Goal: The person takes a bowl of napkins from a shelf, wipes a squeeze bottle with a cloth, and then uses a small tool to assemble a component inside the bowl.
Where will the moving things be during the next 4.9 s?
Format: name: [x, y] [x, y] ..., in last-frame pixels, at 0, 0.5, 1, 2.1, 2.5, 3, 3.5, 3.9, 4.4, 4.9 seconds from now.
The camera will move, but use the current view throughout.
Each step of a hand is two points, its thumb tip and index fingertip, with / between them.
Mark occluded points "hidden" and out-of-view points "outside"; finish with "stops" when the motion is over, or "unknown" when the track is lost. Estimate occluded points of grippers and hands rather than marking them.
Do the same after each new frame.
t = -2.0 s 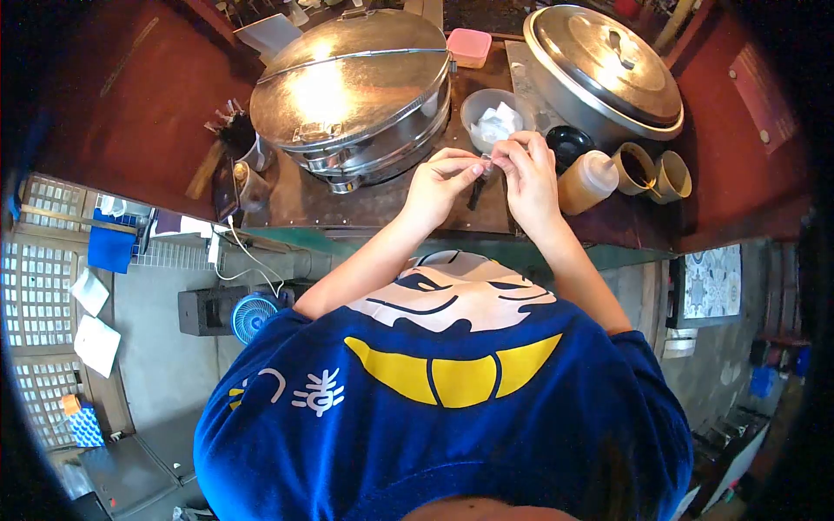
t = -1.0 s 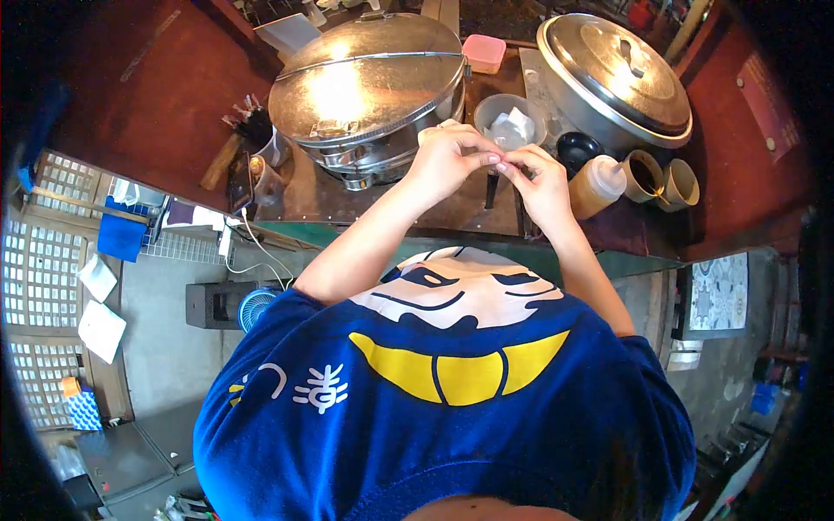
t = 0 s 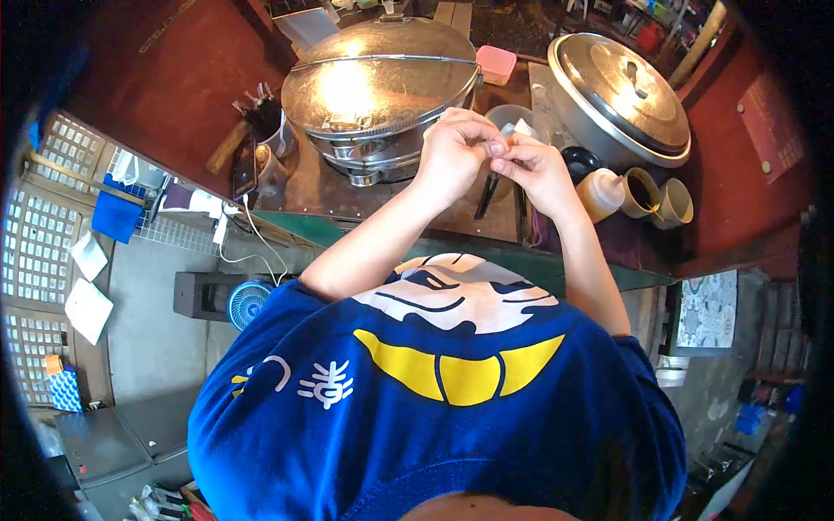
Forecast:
slim black utensil: [487, 193] [484, 183] [485, 191] [470, 171] [464, 208] [472, 190] [478, 189] [473, 206] [465, 221] [465, 207]
left hand: [497, 149]/[500, 145] [500, 145]/[504, 141] [492, 143]/[498, 139] [491, 178]/[476, 161] [468, 168]/[499, 178] [477, 183]/[487, 176] [473, 195]/[483, 193] [458, 206]/[470, 173] [441, 203]/[442, 197] [441, 183]/[437, 178]
right hand: [490, 166]/[492, 163] [495, 165]/[493, 157] [486, 161]/[487, 154] [491, 148]/[496, 150] [488, 150]/[488, 154] [498, 145]/[495, 148] [495, 151]/[490, 156] [465, 198]/[469, 198] [461, 203]/[467, 202] [484, 180]/[481, 176]

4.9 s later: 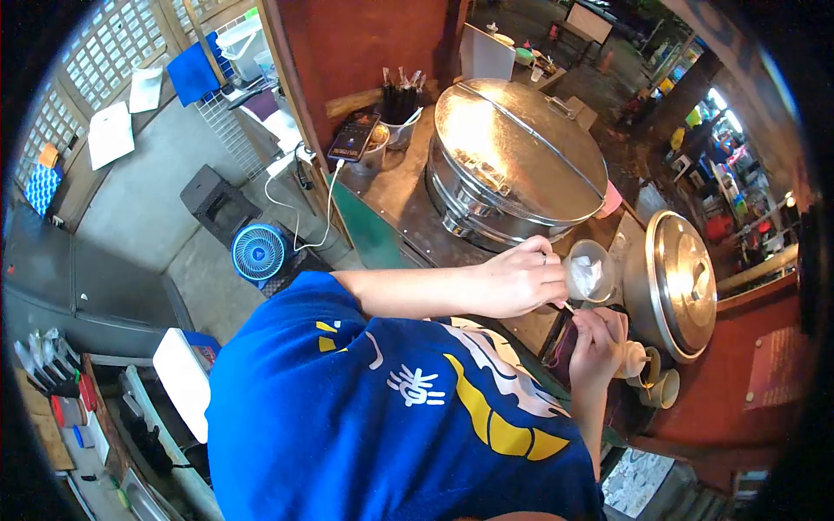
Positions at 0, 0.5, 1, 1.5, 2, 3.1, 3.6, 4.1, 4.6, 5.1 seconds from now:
slim black utensil: [558, 331] [554, 286] [567, 327] [573, 314] [562, 319] [558, 323] [560, 327] [562, 325] [554, 321] [565, 323]
left hand: [556, 304]/[556, 299] [603, 301]/[604, 301] [576, 311]/[575, 306] [580, 307]/[579, 302] [571, 307]/[564, 303] [566, 308]/[571, 301] [571, 310]/[577, 306] [564, 313]/[572, 307] [571, 306]/[573, 303] [570, 310]/[580, 309]
right hand: [580, 318]/[582, 316] [620, 295]/[615, 290] [590, 303]/[589, 305] [588, 299]/[590, 298] [573, 312]/[577, 308] [575, 313]/[580, 312] [575, 318]/[583, 316] [576, 320]/[585, 317] [582, 313]/[584, 307] [583, 313]/[584, 308]

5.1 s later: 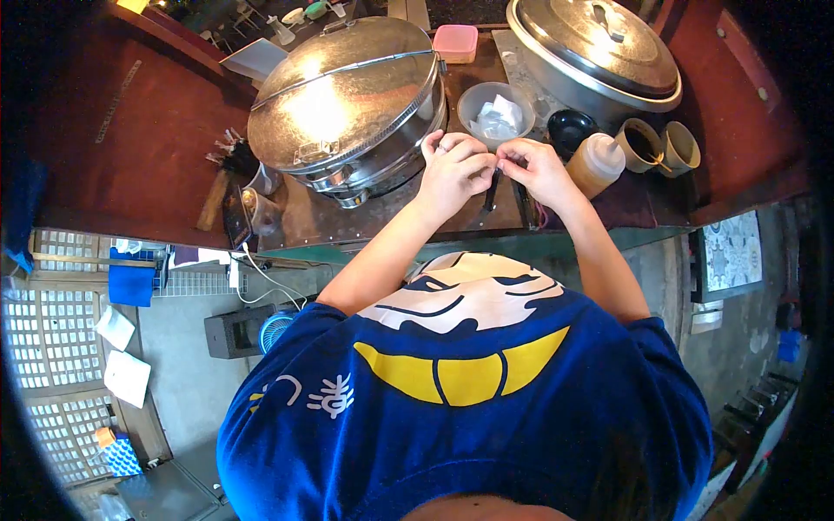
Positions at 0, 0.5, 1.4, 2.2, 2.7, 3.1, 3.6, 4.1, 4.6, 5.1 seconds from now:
left hand: [488, 172]/[492, 165] [493, 169]/[489, 162] [489, 174]/[483, 166] [494, 175]/[492, 167] [496, 177]/[498, 173] [503, 180]/[498, 185] [510, 181]/[503, 187] [508, 181]/[504, 172] [507, 176]/[508, 180] [503, 175]/[501, 178]
right hand: [501, 164]/[499, 158] [499, 162]/[499, 158] [493, 165]/[495, 162] [490, 162]/[491, 157] [494, 162]/[499, 163] [498, 168]/[506, 173] [499, 170]/[508, 175] [496, 170]/[499, 157] [500, 170]/[509, 172] [496, 163]/[504, 168]

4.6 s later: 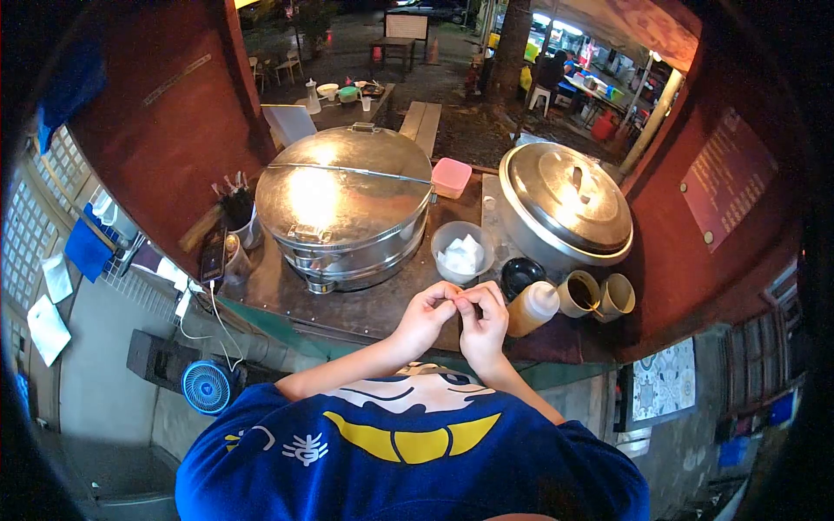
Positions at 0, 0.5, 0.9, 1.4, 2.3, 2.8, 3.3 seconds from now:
slim black utensil: hidden hidden [436, 300] [458, 308] [451, 307] [445, 303] [445, 303]
left hand: [459, 303]/[459, 306] [456, 302]/[453, 304] [428, 278]/[433, 275] [429, 314]/[434, 311] [208, 287]/[203, 283] [236, 274]/[232, 265] [230, 271]/[224, 267]
right hand: [455, 297]/[462, 300] [454, 291]/[459, 296] [433, 322]/[446, 309] [453, 326]/[453, 319] [451, 327]/[452, 312] [458, 297]/[462, 287] [423, 310]/[438, 321]

